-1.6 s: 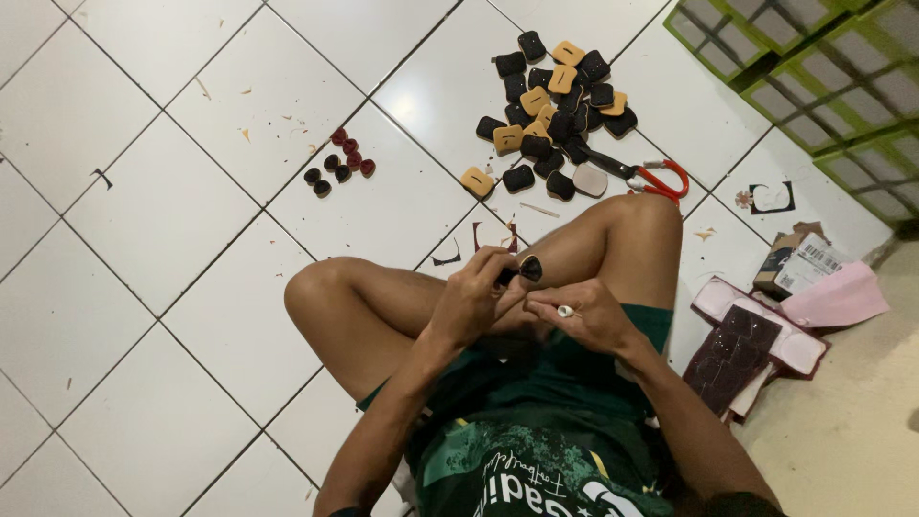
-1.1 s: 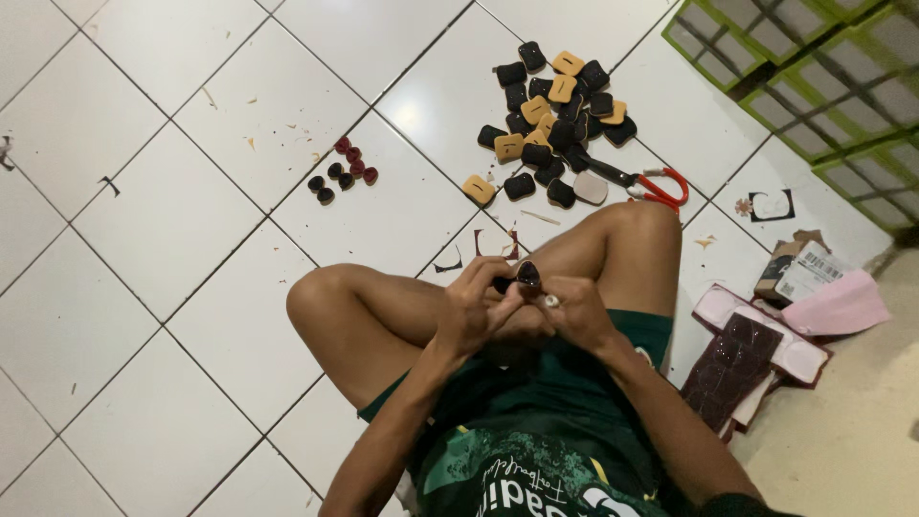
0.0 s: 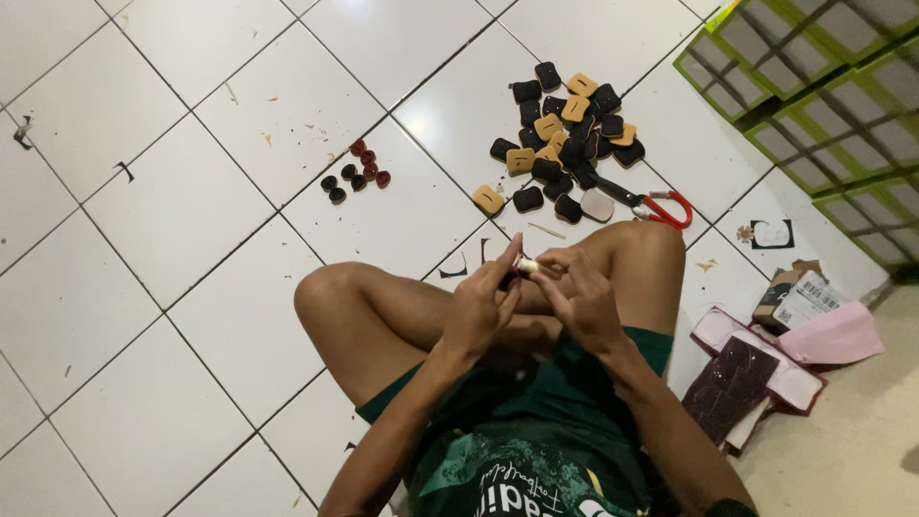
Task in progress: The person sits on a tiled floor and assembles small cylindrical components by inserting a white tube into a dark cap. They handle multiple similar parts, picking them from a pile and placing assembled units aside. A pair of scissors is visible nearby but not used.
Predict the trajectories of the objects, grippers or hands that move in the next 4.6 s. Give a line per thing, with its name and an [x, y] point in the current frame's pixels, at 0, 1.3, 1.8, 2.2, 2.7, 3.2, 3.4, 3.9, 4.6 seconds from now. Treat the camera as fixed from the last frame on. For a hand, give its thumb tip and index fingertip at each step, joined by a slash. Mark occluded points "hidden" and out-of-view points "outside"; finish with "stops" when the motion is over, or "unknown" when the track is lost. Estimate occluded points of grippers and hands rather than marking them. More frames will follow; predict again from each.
white glue tube with thin nozzle: [527, 266] [563, 267] [546, 295] [545, 322] [531, 292] [553, 292] stops
small black bow: [511, 274] [518, 263] [510, 272] [447, 262] [501, 307] [515, 282] [512, 283] [512, 298] [336, 159]
left hand: [519, 282]/[518, 234] [519, 275]/[503, 273] [515, 282]/[500, 266] [457, 270]/[449, 254] [487, 298]/[495, 293] [505, 297]/[503, 284] [504, 297]/[506, 287] [505, 290]/[509, 286] [350, 151]/[343, 150]
right hand: [537, 282]/[543, 262] [562, 267]/[549, 261] [528, 279]/[526, 269] [521, 313]/[512, 305] [507, 302]/[500, 292] [530, 294]/[523, 283] [531, 285]/[525, 270] [523, 294]/[519, 286] [523, 292]/[516, 287]

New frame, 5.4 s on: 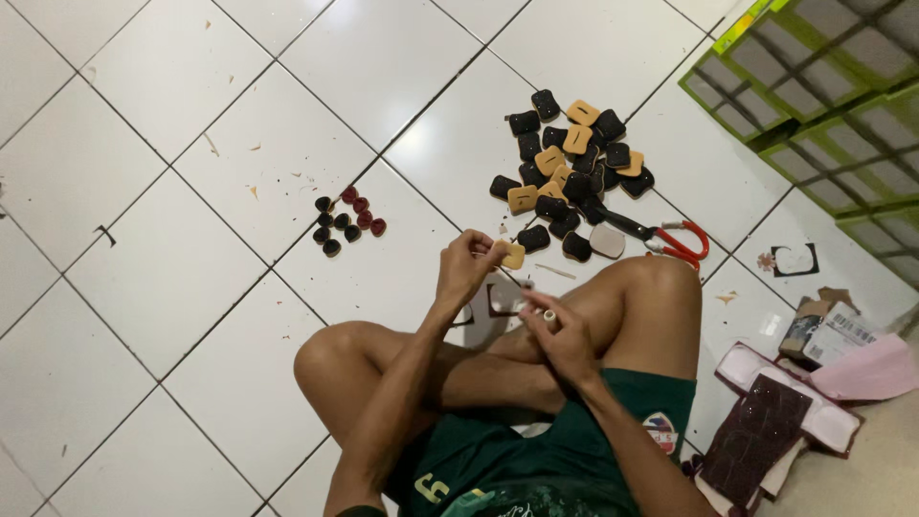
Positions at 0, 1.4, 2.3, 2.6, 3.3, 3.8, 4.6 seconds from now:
white glue tube with thin nozzle: [550, 317] [577, 342] [576, 339] [577, 340] [578, 340] [568, 341] [567, 336]
black and tan bow piece: [511, 256] [531, 353] [535, 349] [537, 352] [523, 343] [528, 340] [534, 350]
left hand: [504, 242]/[494, 244] [522, 342]/[494, 326] [525, 348]/[525, 337] [525, 349]/[527, 339] [513, 331]/[509, 324] [522, 336]/[512, 327] [523, 339]/[522, 330]
right hand: [522, 315]/[522, 294] [540, 343]/[541, 311] [543, 342]/[534, 329] [544, 342]/[534, 330] [542, 335]/[535, 322] [533, 338]/[531, 326] [540, 343]/[523, 329]

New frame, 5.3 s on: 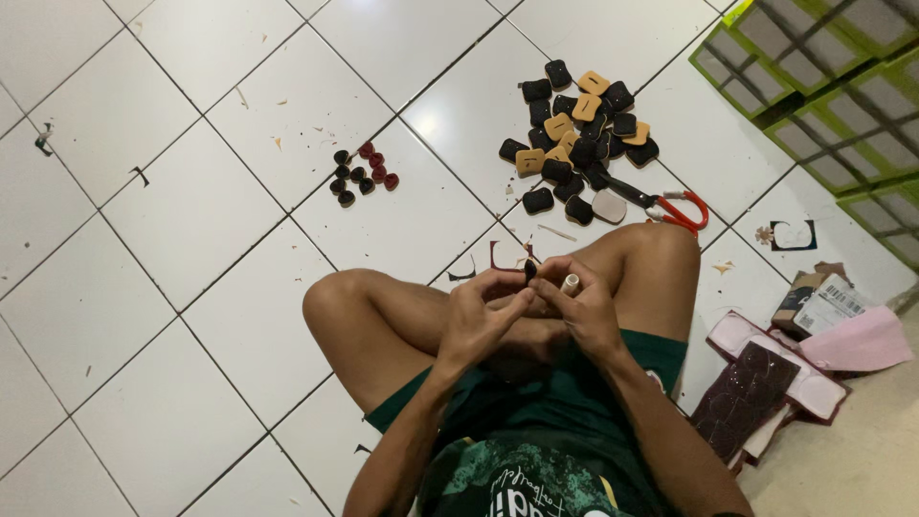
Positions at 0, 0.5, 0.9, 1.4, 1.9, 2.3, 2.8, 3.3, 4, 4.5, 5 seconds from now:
white glue tube with thin nozzle: [570, 284] [553, 302] [563, 298] [574, 295] [577, 291] [565, 296] [565, 299] [568, 299] [567, 294] [573, 289] [574, 297]
black and tan bow piece: [530, 273] [529, 287] [531, 300] [541, 310] [533, 278] [518, 280] [519, 283] [513, 278] [522, 286] [525, 281] [539, 298]
left hand: [528, 294]/[526, 278] [526, 304]/[516, 284] [532, 310]/[525, 291] [525, 318]/[534, 297] [533, 297]/[530, 288] [518, 292]/[514, 290] [523, 294]/[514, 290] [517, 286]/[505, 282] [520, 294]/[519, 290] [525, 298]/[522, 289] [532, 314]/[529, 305]
right hand: [538, 285]/[537, 278] [530, 305]/[530, 265] [540, 306]/[546, 286] [544, 302]/[539, 284] [545, 289]/[557, 278] [531, 296]/[538, 272] [533, 293]/[532, 285] [532, 290]/[526, 283] [534, 299]/[524, 284] [535, 294]/[531, 286] [542, 302]/[537, 296]

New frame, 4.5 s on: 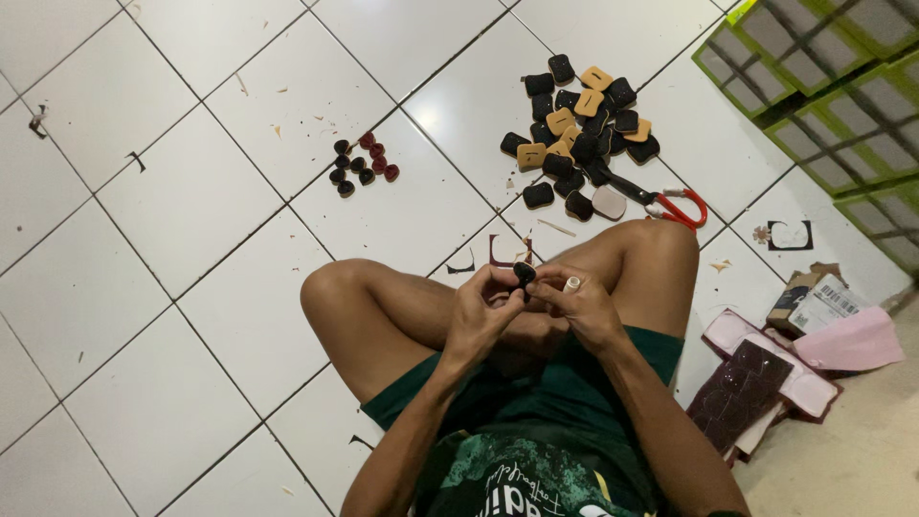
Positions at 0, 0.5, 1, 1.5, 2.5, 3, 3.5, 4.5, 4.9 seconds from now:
white glue tube with thin nozzle: [572, 284] [572, 292] [561, 311] [573, 312] [645, 283] [592, 282] [580, 325] [568, 320] [585, 288]
black and tan bow piece: [524, 276] [537, 292] [528, 297] [536, 296] [570, 303] [556, 298] [518, 262] [535, 280] [555, 303]
left hand: [523, 292]/[520, 283] [531, 308]/[527, 299] [533, 307]/[515, 286] [534, 313]/[536, 279] [566, 313]/[565, 297] [546, 306]/[547, 286] [503, 269]/[509, 270] [534, 288]/[529, 270] [547, 314]/[550, 294]
right hand: [534, 289]/[530, 281] [540, 296]/[535, 291] [532, 307]/[531, 278] [537, 304]/[547, 283] [611, 266]/[603, 255] [561, 278]/[559, 264] [545, 309]/[546, 297] [547, 320]/[539, 301] [561, 282]/[557, 271]

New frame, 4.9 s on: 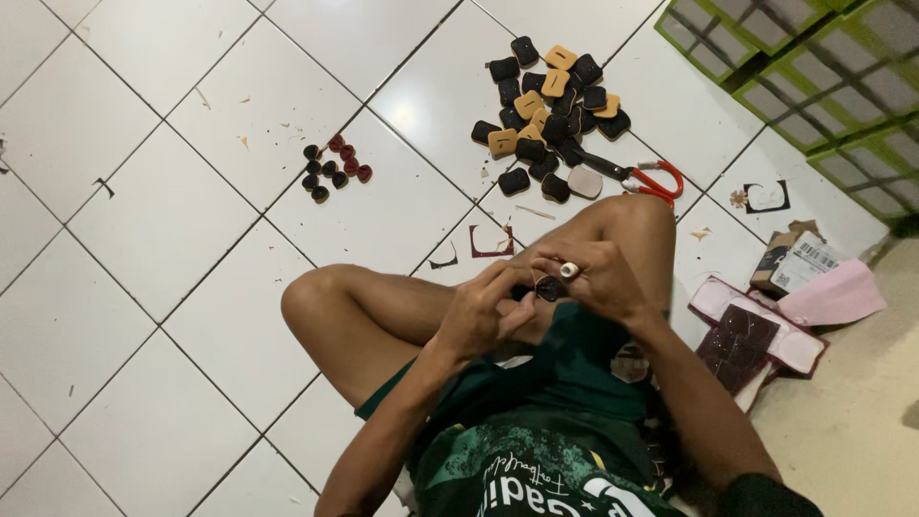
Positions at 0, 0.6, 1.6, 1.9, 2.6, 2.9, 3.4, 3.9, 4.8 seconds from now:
white glue tube with thin nozzle: [569, 270] [555, 285] [523, 311] [504, 306] [509, 300] [532, 267] [571, 257] [536, 326] [521, 251]
black and tan bow piece: [538, 289] [526, 278] [493, 283] [499, 289] [489, 285] [484, 247] [496, 253] [446, 240] [482, 259]
left hand: [532, 300]/[533, 280] [519, 292]/[517, 273] [496, 291]/[471, 248] [494, 304]/[480, 259] [509, 290]/[498, 233] [486, 257]/[472, 242] [500, 263]/[477, 249] [459, 252]/[440, 238] [471, 255]/[475, 252]
right hand: [544, 267]/[540, 256] [536, 281]/[525, 274] [516, 315]/[518, 305] [502, 311]/[499, 296] [515, 315]/[499, 294] [528, 283]/[520, 260] [549, 250]/[529, 231] [513, 310]/[510, 315] [501, 263]/[495, 252]

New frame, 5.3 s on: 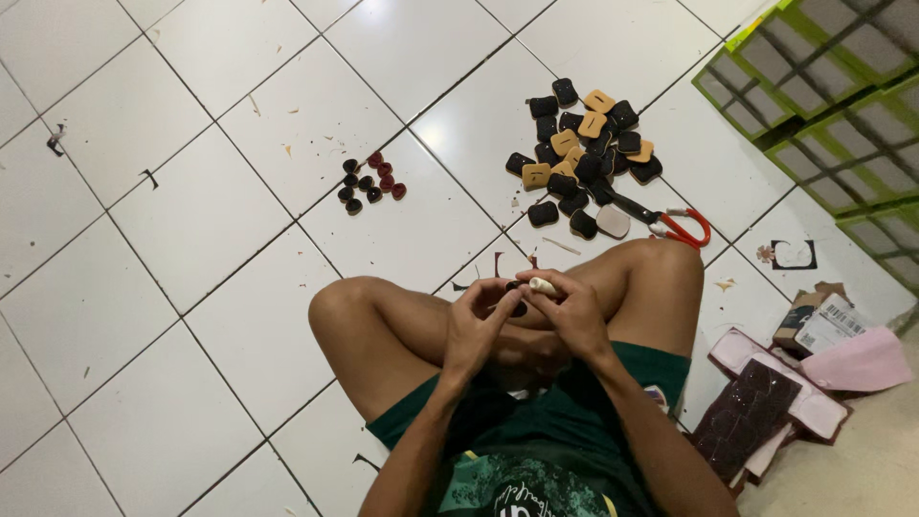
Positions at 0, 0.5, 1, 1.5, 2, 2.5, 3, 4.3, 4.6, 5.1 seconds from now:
white glue tube with thin nozzle: [541, 286] [541, 282] [524, 270] [538, 302] [582, 272] [564, 265] [584, 301] [567, 322] [571, 312] [573, 309]
black and tan bow piece: [515, 299] [506, 289] [490, 267] [368, 169] stops
black and tan bow piece: [543, 214] [543, 214] [543, 214] [543, 214] [543, 214] [525, 244] [534, 276] [523, 300] [530, 296] [528, 294]
left hand: [516, 297]/[513, 284] [493, 284]/[497, 280] [485, 266]/[482, 253] [373, 158]/[369, 160] [514, 205]/[512, 194] [522, 250]/[517, 222] [514, 295]/[518, 275] [520, 297]/[499, 262] [520, 300]/[513, 278] [521, 304]/[522, 297]
right hand: [527, 292]/[521, 279] [519, 292]/[518, 273] [507, 273]/[504, 264] [507, 292]/[525, 311] [562, 242]/[546, 263] [543, 251]/[540, 233] [546, 292]/[545, 278] [532, 311]/[533, 297] [537, 299]/[533, 290] [537, 298]/[530, 291]

